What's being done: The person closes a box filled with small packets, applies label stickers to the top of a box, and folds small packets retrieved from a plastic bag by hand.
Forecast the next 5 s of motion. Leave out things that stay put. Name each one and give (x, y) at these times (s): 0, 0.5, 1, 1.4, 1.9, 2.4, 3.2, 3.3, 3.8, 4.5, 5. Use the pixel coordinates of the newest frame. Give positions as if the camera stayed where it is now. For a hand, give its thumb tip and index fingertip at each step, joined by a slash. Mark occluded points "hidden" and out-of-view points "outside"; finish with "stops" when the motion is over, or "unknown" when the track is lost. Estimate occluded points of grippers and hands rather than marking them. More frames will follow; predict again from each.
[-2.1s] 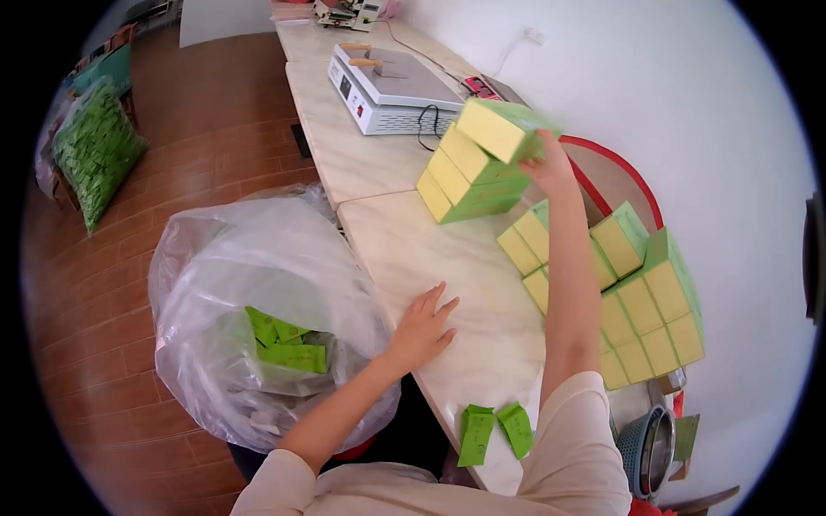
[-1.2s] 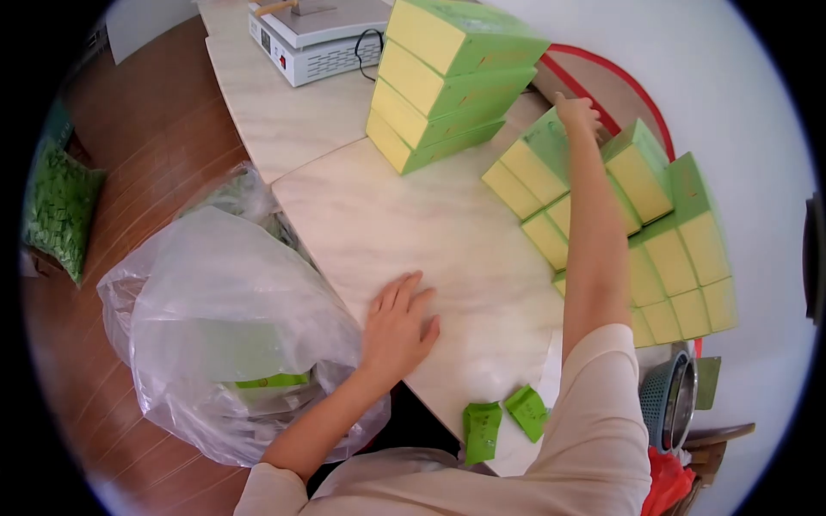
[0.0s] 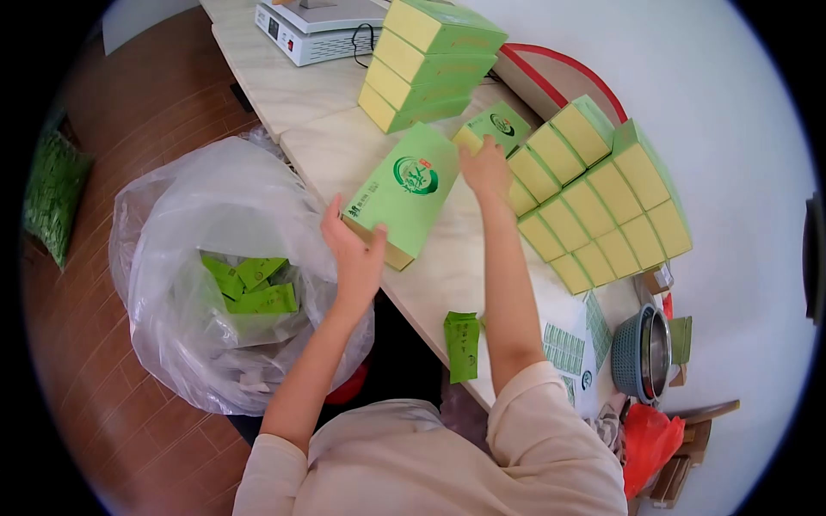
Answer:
green and yellow tea box: (403, 193) (420, 214) (439, 232) (463, 241) (442, 212) (431, 217) (425, 220) stops
small green tea packet: (462, 346) (462, 346) (462, 346) (462, 346) (462, 346) (462, 346) (462, 346) (462, 346) (465, 321) (478, 328) (478, 328)
small green tea packet: (502, 333) (502, 333) (502, 333) (502, 333) (502, 333) (502, 333) (502, 333) (502, 333) (497, 315) (506, 327) (506, 327)
small green tea packet: (265, 301) (265, 301) (265, 301) (265, 301) (265, 301) (265, 301) (265, 301) (265, 301) (265, 301) (263, 302) (240, 303)
left hand: (378, 227)/(335, 199) (344, 186)/(346, 179) (375, 192)/(380, 192) (369, 196)/(377, 190) (394, 158)/(383, 176) (365, 187)/(363, 175) (270, 365)/(277, 360) (273, 363)/(280, 359) (334, 343)/(342, 341) (247, 321)/(242, 305) (230, 299)/(245, 283)
right hand: (458, 150)/(488, 142) (486, 234)/(493, 218) (502, 270)/(513, 260) (554, 243)/(549, 234) (497, 251)/(494, 241) (492, 254)/(490, 248) (284, 315)/(276, 301) (304, 341)/(293, 325) (461, 337)/(476, 314) (278, 301)/(276, 278) (263, 309)/(269, 307)

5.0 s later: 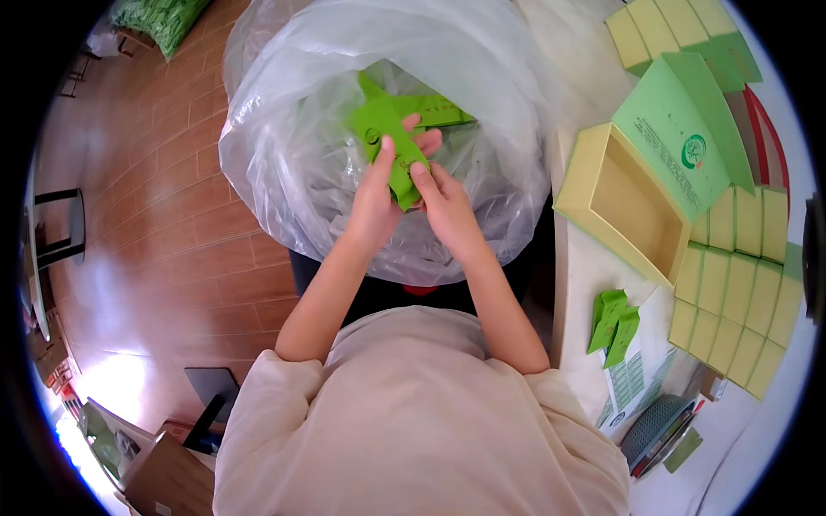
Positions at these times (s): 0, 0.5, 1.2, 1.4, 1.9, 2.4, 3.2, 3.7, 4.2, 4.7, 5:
small green tea packet: (390, 144) (372, 157) (366, 176) (387, 166) (388, 175) (386, 179) (380, 184) (487, 218) (635, 309) stops
small green tea packet: (432, 111) (432, 111) (432, 111) (432, 111) (432, 111) (432, 111) (432, 111) (432, 111) (442, 153) (453, 205) (438, 210)
left hand: (385, 135)/(410, 125) (360, 135)/(398, 126) (323, 140)/(360, 169) (343, 139)/(376, 156) (358, 134)/(373, 155) (373, 153)/(379, 170) (346, 147)/(370, 169) (415, 166)/(424, 174) (446, 118)/(448, 91) (452, 227)/(449, 159) (409, 218)/(401, 181)
right hand: (419, 166)/(421, 165) (401, 180)/(430, 139) (408, 204)/(416, 202) (421, 190)/(431, 182) (429, 200)/(436, 194) (413, 216)/(417, 210) (407, 226)/(430, 212) (513, 226)/(509, 223) (626, 334)/(635, 327) (475, 219)/(494, 191) (490, 210)/(486, 206)

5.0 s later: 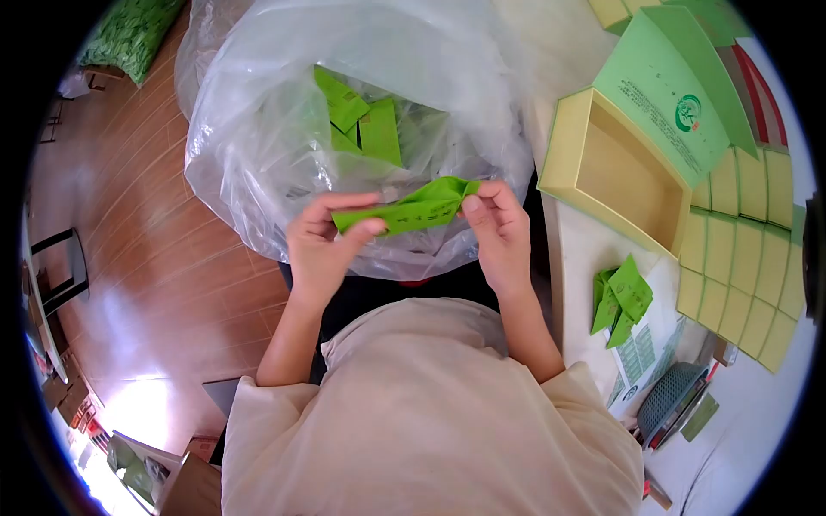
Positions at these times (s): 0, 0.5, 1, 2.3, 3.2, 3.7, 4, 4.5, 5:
small green tea packet: (407, 210) (360, 203) (351, 209) (377, 216) (382, 195) (358, 183) (356, 196) (365, 215) (526, 235)
left hand: (377, 223)/(363, 185) (327, 162)/(342, 184) (295, 172)/(335, 197) (370, 169)/(382, 193) (359, 171)/(378, 175) (329, 148)/(355, 172) (319, 166)/(345, 177) (316, 193)/(348, 211) (388, 174)/(420, 171)
right hand: (465, 201)/(461, 197) (398, 245)/(407, 237) (389, 247)/(403, 222) (390, 265)/(382, 251) (402, 218)/(411, 232) (398, 228)/(406, 223) (392, 235)/(399, 235) (398, 231)/(410, 248) (529, 268)/(540, 248)

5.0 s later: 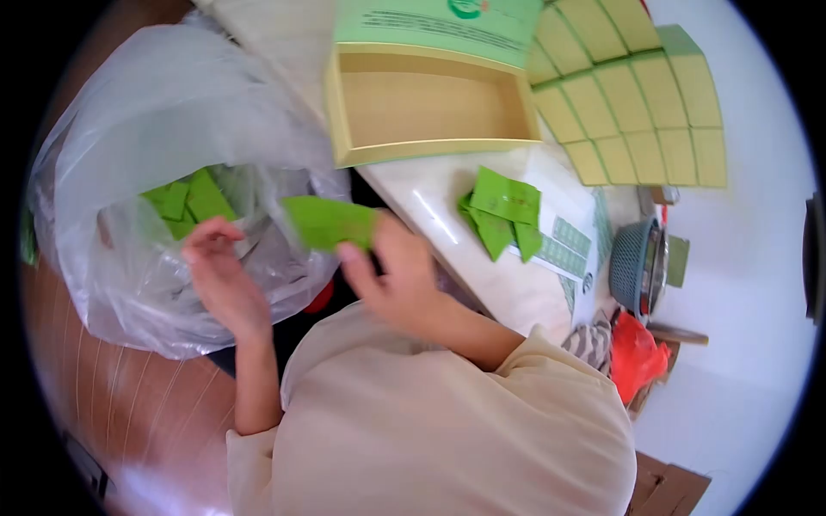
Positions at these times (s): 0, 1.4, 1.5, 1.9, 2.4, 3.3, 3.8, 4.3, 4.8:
small green tea packet: (329, 223) (504, 162) stops
small green tea packet: (209, 197) (182, 228) (189, 228) (206, 254) (211, 255) (232, 293) (222, 266) (526, 206) (526, 215)
small green tea packet: (168, 199) (168, 199) (168, 199) (168, 199) (168, 199) (168, 199) (168, 199) (184, 207) (197, 233)
left hand: (190, 250)/(218, 227) (187, 236)/(173, 221) (193, 242)/(184, 225) (225, 265)/(189, 228) (232, 258)/(194, 217) (196, 259)/(239, 273) (163, 264)/(192, 247) (164, 210)/(172, 171) (168, 187)/(163, 167)
right hand: (347, 251)/(344, 228) (208, 272)/(193, 239) (210, 258)/(195, 215) (197, 269)/(175, 244) (189, 246)/(186, 237) (211, 259)/(192, 246) (234, 276)/(231, 257) (556, 215)/(548, 204) (456, 218)/(450, 202)

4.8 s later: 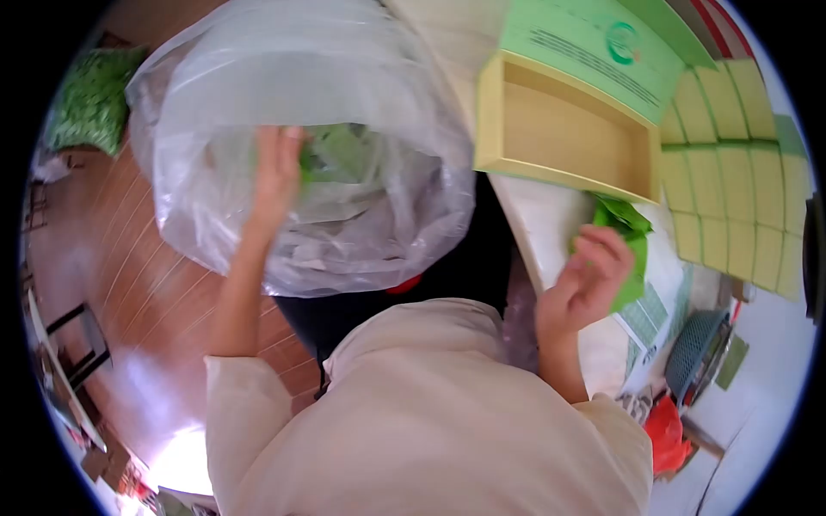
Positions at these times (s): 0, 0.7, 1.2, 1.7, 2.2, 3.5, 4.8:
small green tea packet: (310, 184) (338, 248) (346, 249) (340, 195) (321, 216) (363, 230) (331, 231)
left hand: (294, 131)/(292, 111) (310, 198)/(343, 184) (338, 202)/(372, 202) (290, 202)/(366, 200) (277, 182)/(307, 191) (319, 186)/(353, 216) (300, 182)/(324, 213)
right hand: (573, 256)/(575, 240) (342, 237)/(334, 198) (358, 217)/(356, 195) (363, 194)/(373, 179) (342, 248)/(338, 234) (369, 194)/(364, 207) (334, 276)/(332, 260)

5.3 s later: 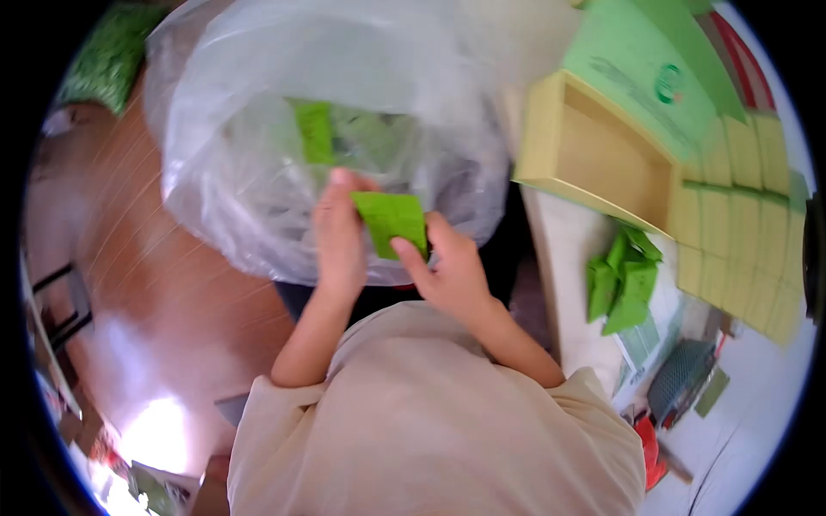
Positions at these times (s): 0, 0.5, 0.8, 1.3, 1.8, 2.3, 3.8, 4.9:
small green tea packet: (392, 223) (682, 287) (646, 245) stops
small green tea packet: (314, 130) (314, 130) (314, 130) (312, 134) (346, 137) (313, 152) (315, 195) (330, 204)
left hand: (338, 177)/(364, 198) (347, 161)/(362, 179) (328, 169)/(344, 179) (293, 187)/(296, 167) (331, 191)/(288, 158) (287, 141)/(314, 133) (265, 176)/(296, 190) (351, 212)/(341, 178)
right hand: (394, 246)/(411, 226) (674, 310)/(693, 292) (682, 289)/(688, 275) (311, 122)/(333, 100) (385, 94)/(369, 92) (319, 193)/(322, 136) (314, 210)/(338, 204) (334, 223)/(338, 208)

